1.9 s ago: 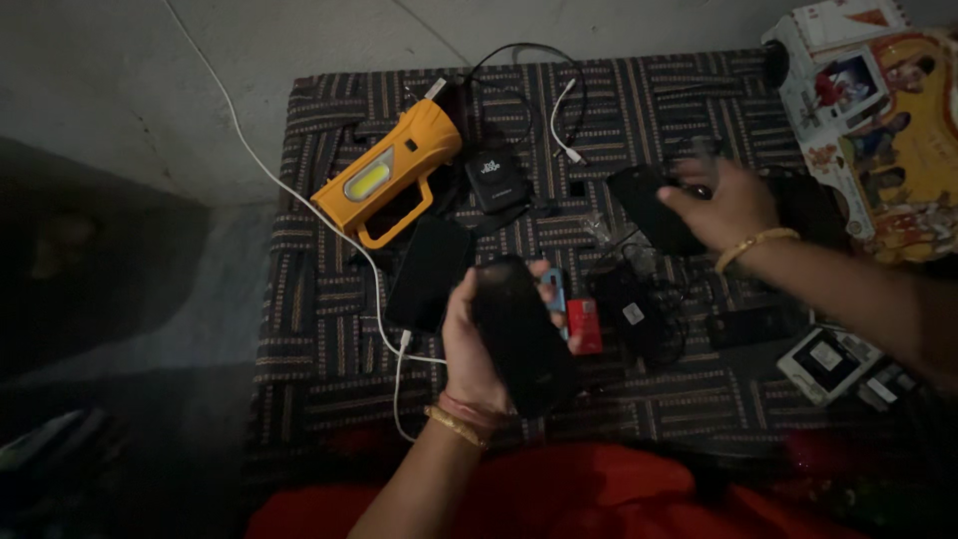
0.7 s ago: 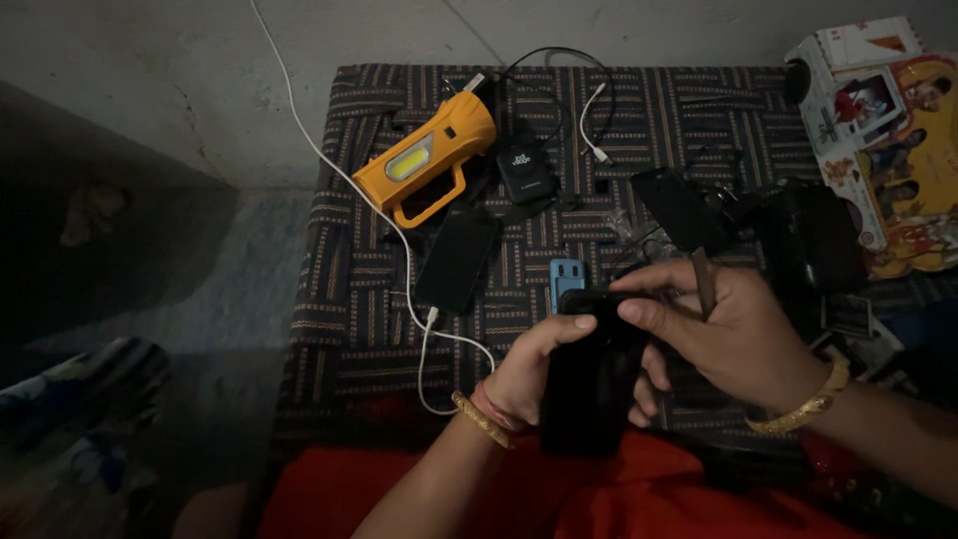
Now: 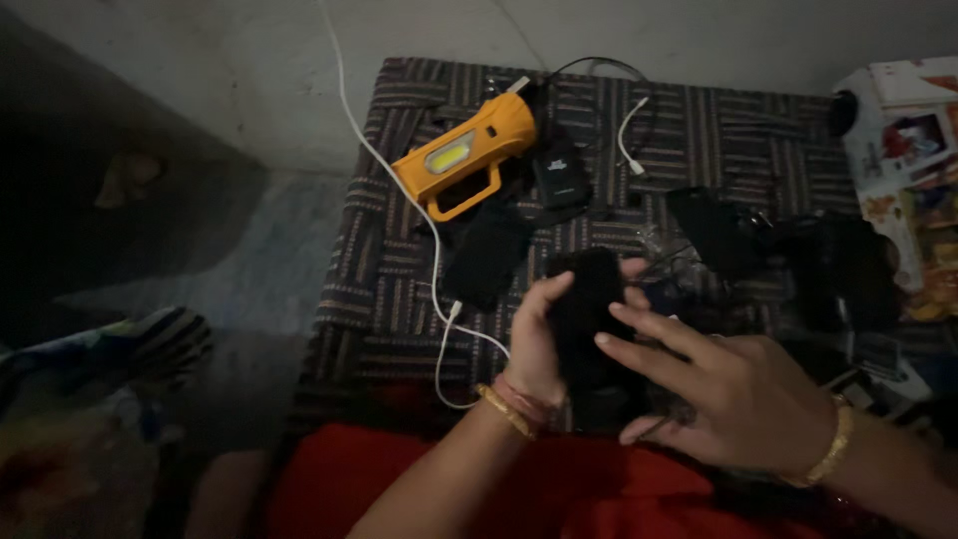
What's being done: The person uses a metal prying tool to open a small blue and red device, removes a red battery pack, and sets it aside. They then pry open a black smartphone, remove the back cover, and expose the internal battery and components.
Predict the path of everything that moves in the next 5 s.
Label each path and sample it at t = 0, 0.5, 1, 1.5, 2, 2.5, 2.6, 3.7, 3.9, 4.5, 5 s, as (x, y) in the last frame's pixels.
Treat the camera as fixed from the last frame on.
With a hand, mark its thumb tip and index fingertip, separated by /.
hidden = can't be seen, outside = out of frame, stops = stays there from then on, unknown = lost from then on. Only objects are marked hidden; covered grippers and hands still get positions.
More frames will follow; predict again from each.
black smartphone: (596, 338) (600, 343) (602, 342) (607, 342) (595, 323) (593, 316) (592, 316) (599, 313) (599, 314) (579, 302) (566, 295)
black phone back cover: (596, 338) (600, 343) (602, 342) (607, 342) (595, 323) (593, 316) (592, 316) (599, 313) (599, 314) (579, 302) (566, 295)
metal tweezers: (659, 425) (657, 430) (655, 431) (657, 434) (677, 385) (694, 344) (695, 344) (697, 348) (697, 350) (809, 292) (795, 343)
left hand: (563, 270)/(641, 262) (580, 285)/(651, 269) (590, 298)/(653, 273) (579, 290)/(648, 272) (550, 272)/(618, 260) (540, 265)/(611, 250) (544, 267)/(609, 250) (597, 287)/(615, 254) (593, 286)/(621, 255) (566, 272)/(601, 241) (538, 260)/(567, 234)
right hand: (629, 450)/(601, 335) (625, 446)/(594, 348) (627, 440)/(594, 351) (632, 439)/(595, 355) (638, 399)/(636, 340) (652, 357)/(642, 378) (651, 357)/(657, 383) (651, 351)/(674, 388) (653, 352)/(680, 388) (800, 253)/(718, 296) (841, 256)/(729, 341)

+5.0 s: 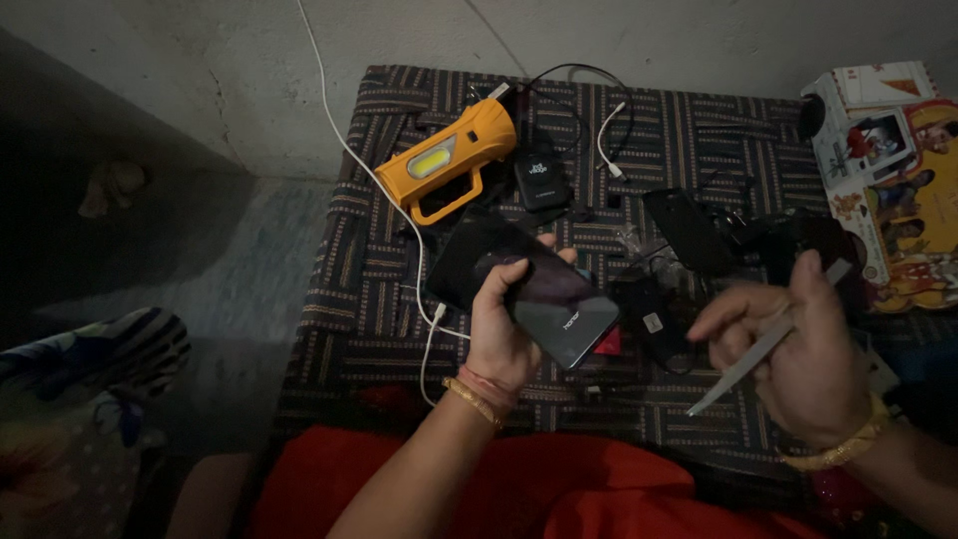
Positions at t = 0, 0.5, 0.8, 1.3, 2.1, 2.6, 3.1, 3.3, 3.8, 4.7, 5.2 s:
metal tweezers: (768, 340) (707, 321) (699, 328) (678, 373) (679, 377) (679, 381) (680, 385) (679, 390) (689, 366) (690, 352) (682, 347)
left hand: (519, 264)/(549, 238) (507, 263)/(530, 246) (506, 261)/(534, 247) (498, 255)/(527, 254) (500, 257)/(531, 259) (499, 257)/(530, 262) (499, 257)/(533, 259) (499, 255)/(534, 259) (505, 255)/(537, 264) (472, 253)/(548, 260) (476, 253)/(557, 261)
right hand: (809, 255)/(706, 340) (746, 271)/(657, 323) (662, 337)/(642, 317) (645, 384)/(618, 349) (645, 384)/(621, 348) (642, 385)/(620, 354) (642, 392)/(621, 361) (640, 397)/(621, 366) (647, 370)/(634, 348) (642, 358)/(632, 338) (643, 355)/(632, 339)

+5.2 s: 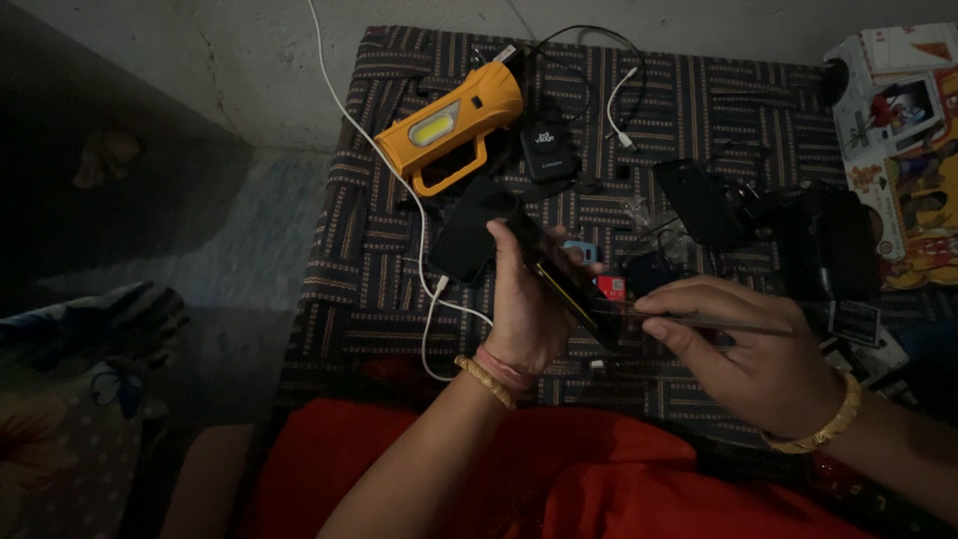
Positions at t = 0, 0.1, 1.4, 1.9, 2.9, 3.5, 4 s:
black smartphone: (563, 277) (563, 279) (603, 300) (625, 312) (633, 318) (587, 304) (584, 298)
black phone back cover: (567, 273) (568, 274) (608, 297) (629, 312) (637, 318) (591, 302) (587, 296)
metal tweezers: (696, 322) (696, 323) (741, 298) (778, 254) (802, 252) (736, 269) (650, 317)
left hand: (483, 224)/(566, 233) (493, 227)/(573, 237) (647, 360)/(634, 272) (657, 375)/(650, 269) (659, 370)/(657, 276) (625, 295)/(599, 248) (605, 273)/(595, 253)
right hand: (655, 330)/(644, 313) (655, 333)/(645, 315) (689, 308)/(688, 292) (729, 267)/(721, 263) (742, 261)/(740, 255) (722, 264)/(692, 283) (613, 351)/(614, 316)

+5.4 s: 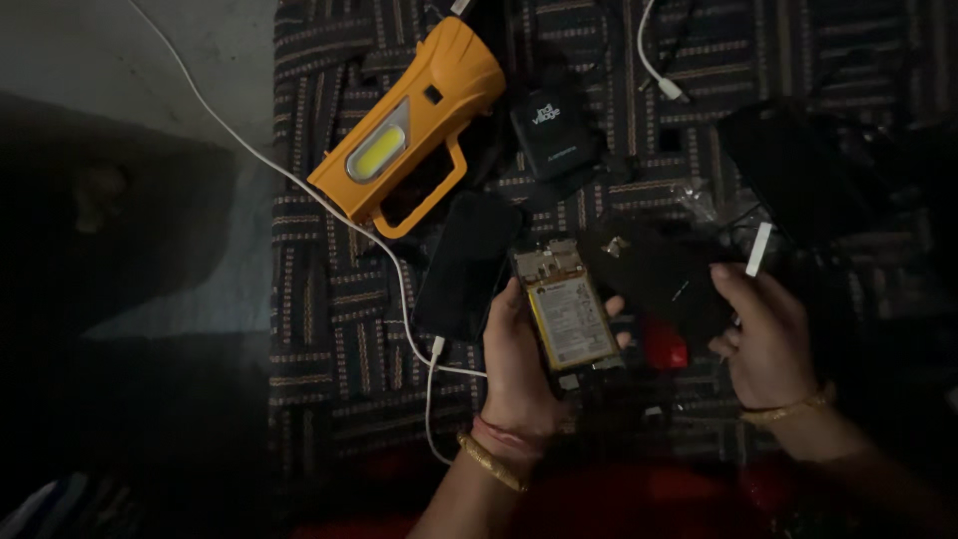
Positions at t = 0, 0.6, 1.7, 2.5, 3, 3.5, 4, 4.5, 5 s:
black smartphone: (567, 311) (577, 324) (598, 445) (596, 474) (603, 434) (632, 471) (604, 455) (593, 475) (595, 473)
metal tweezers: (753, 266) (771, 319) (806, 384) (724, 467) (657, 501) (644, 447) (731, 446) (740, 420) (730, 383)
left hand: (514, 276)/(582, 260) (516, 281)/(596, 262) (529, 387)/(646, 386) (537, 391)/(653, 454) (574, 372)/(657, 409) (621, 453)/(649, 339) (580, 392)/(656, 416) (551, 397)/(656, 447) (551, 395)/(668, 451)
right hand: (722, 269)/(711, 272) (790, 286)/(732, 291) (790, 405)/(773, 389) (663, 493)/(662, 454) (618, 528)/(614, 494) (617, 501)/(642, 464) (673, 489)/(658, 455) (672, 457)/(660, 423) (710, 381)/(681, 383)

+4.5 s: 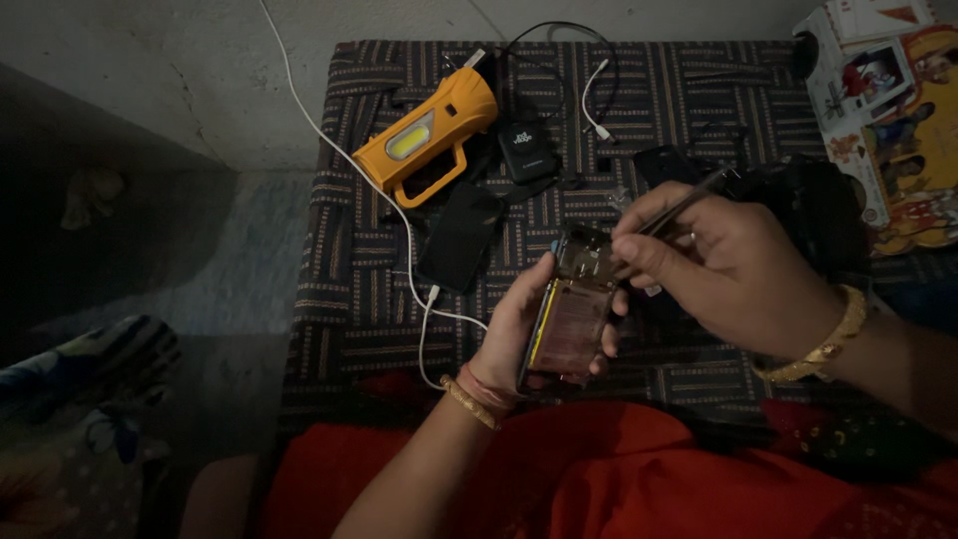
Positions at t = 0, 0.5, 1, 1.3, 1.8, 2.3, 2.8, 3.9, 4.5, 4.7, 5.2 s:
black smartphone: (572, 313) (573, 311) (581, 325) (585, 316) (540, 289) (545, 287) (548, 293) (537, 294) (551, 295) (558, 297) (566, 306)
metal tweezers: (669, 217) (663, 227) (659, 244) (675, 227) (679, 261) (644, 359) (639, 330) (593, 399) (651, 259) (633, 287) (634, 314)
left hand: (541, 253)/(616, 283) (542, 249)/(625, 288) (558, 260)/(639, 280) (553, 258)/(627, 276) (489, 235)/(581, 258) (496, 236)/(589, 262) (498, 236)/(579, 253) (486, 255)/(555, 260) (506, 238)/(584, 273) (517, 241)/(587, 279) (532, 251)/(596, 290)
right hand: (629, 249)/(620, 243) (650, 222)/(631, 241) (654, 224)/(633, 261) (644, 242)/(632, 254) (637, 285)/(627, 271) (611, 382)/(596, 364) (606, 358)/(589, 348) (589, 388)/(575, 376) (619, 294)/(603, 286) (608, 319)/(592, 311) (595, 342)/(588, 338)

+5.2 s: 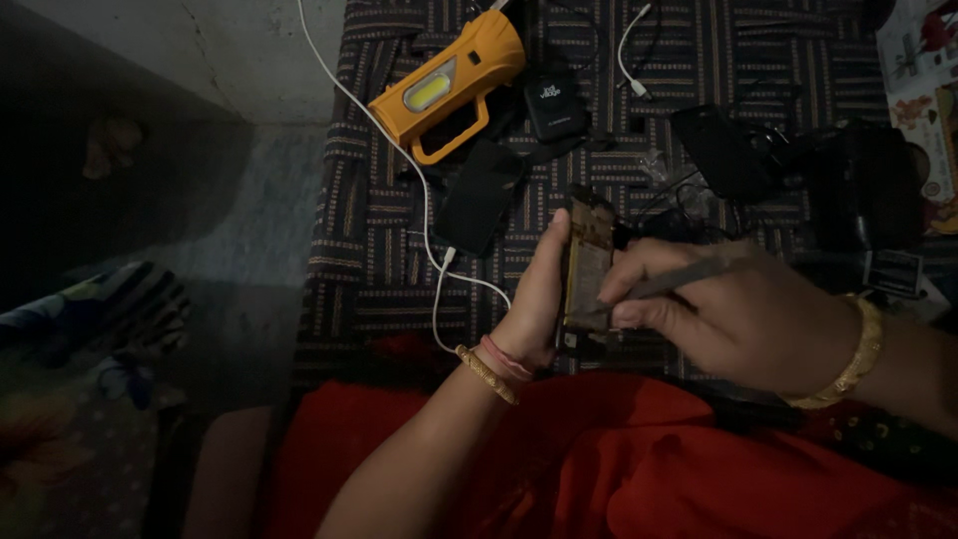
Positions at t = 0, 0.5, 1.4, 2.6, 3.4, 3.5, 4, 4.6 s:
black smartphone: (590, 273) (592, 285) (578, 257) (600, 283) (587, 278) (583, 273) (588, 278) (591, 279)
metal tweezers: (666, 281) (632, 309) (739, 165) (736, 182) (740, 188) (764, 173) (745, 185) (705, 214)
left hand: (556, 212)/(623, 257) (582, 222)/(597, 224) (523, 196)/(617, 191) (559, 216)/(652, 235) (536, 205)/(641, 224) (530, 203)/(637, 217) (534, 205)/(640, 220) (544, 209)/(644, 230)
right hand: (622, 310)/(613, 306) (612, 343)/(616, 320) (727, 165)/(712, 171) (700, 192)/(690, 205) (727, 181)/(701, 198) (729, 188)/(701, 194) (711, 201)/(685, 206) (702, 199)/(671, 226)

